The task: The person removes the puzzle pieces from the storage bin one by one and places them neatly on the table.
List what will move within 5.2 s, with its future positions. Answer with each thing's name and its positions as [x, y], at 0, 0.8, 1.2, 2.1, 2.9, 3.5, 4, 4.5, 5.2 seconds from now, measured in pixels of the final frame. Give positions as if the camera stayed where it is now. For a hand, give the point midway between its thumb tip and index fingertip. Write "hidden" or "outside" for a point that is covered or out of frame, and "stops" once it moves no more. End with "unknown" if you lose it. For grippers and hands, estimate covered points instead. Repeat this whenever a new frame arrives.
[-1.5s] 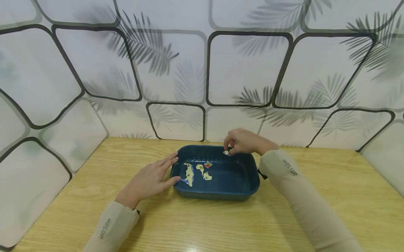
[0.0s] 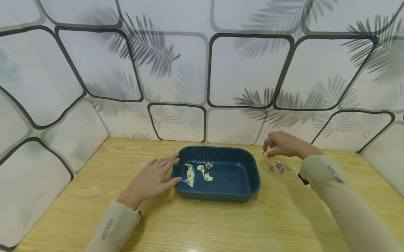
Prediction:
tiny cream puzzle piece: [265, 153] [284, 159] [293, 163] [296, 167] stops
right hand: [264, 155] [282, 160] [291, 164] [297, 164] [269, 148] [245, 146] [233, 148] [220, 155] [209, 167]

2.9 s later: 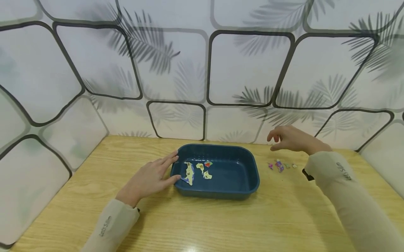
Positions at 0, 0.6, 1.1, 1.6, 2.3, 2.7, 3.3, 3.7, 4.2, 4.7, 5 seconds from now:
right hand: [268, 146] [245, 144] [233, 146] [220, 153] [209, 165] [207, 171] [208, 174] stops

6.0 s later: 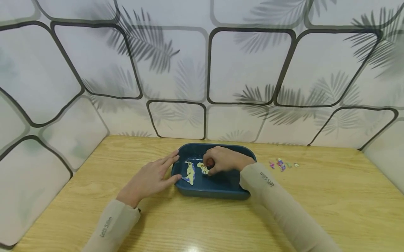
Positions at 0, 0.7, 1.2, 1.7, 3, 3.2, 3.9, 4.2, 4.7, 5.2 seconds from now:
cream puzzle piece with dark spots: [205, 170] [212, 157] [225, 152] [240, 149] [275, 152] [279, 153] [294, 158] [300, 161] [305, 165] [306, 167]
right hand: [206, 171] [214, 158] [227, 153] [241, 151] [275, 153] [279, 154] [295, 160] [300, 162] [306, 165] [304, 159]

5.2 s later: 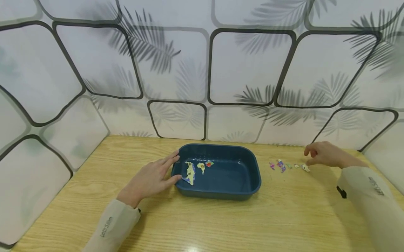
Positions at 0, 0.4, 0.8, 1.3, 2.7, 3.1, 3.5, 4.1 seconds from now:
right hand: [304, 159] [288, 151] [275, 148] [256, 144] [220, 151] [210, 157] [203, 165] [201, 168]

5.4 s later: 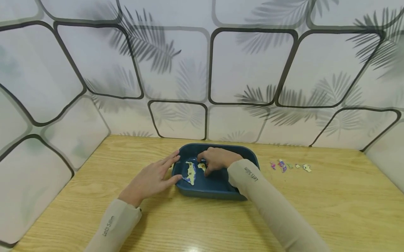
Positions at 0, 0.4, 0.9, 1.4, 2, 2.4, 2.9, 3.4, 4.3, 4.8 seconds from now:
curved cream puzzle piece: [202, 167] [204, 164] [209, 154] [223, 148] [236, 148] [245, 148] [257, 145] [271, 148] [291, 152] [303, 156]
right hand: [200, 169] [203, 166] [208, 157] [221, 150] [234, 150] [244, 149] [256, 149] [269, 151] [289, 155] [301, 159]

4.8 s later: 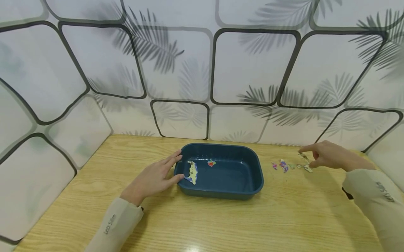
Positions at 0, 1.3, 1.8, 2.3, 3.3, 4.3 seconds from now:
curved cream puzzle piece: [304, 156] [318, 168] stops
right hand: [303, 159] [319, 167] [309, 157] [287, 151] [259, 145] [230, 145]

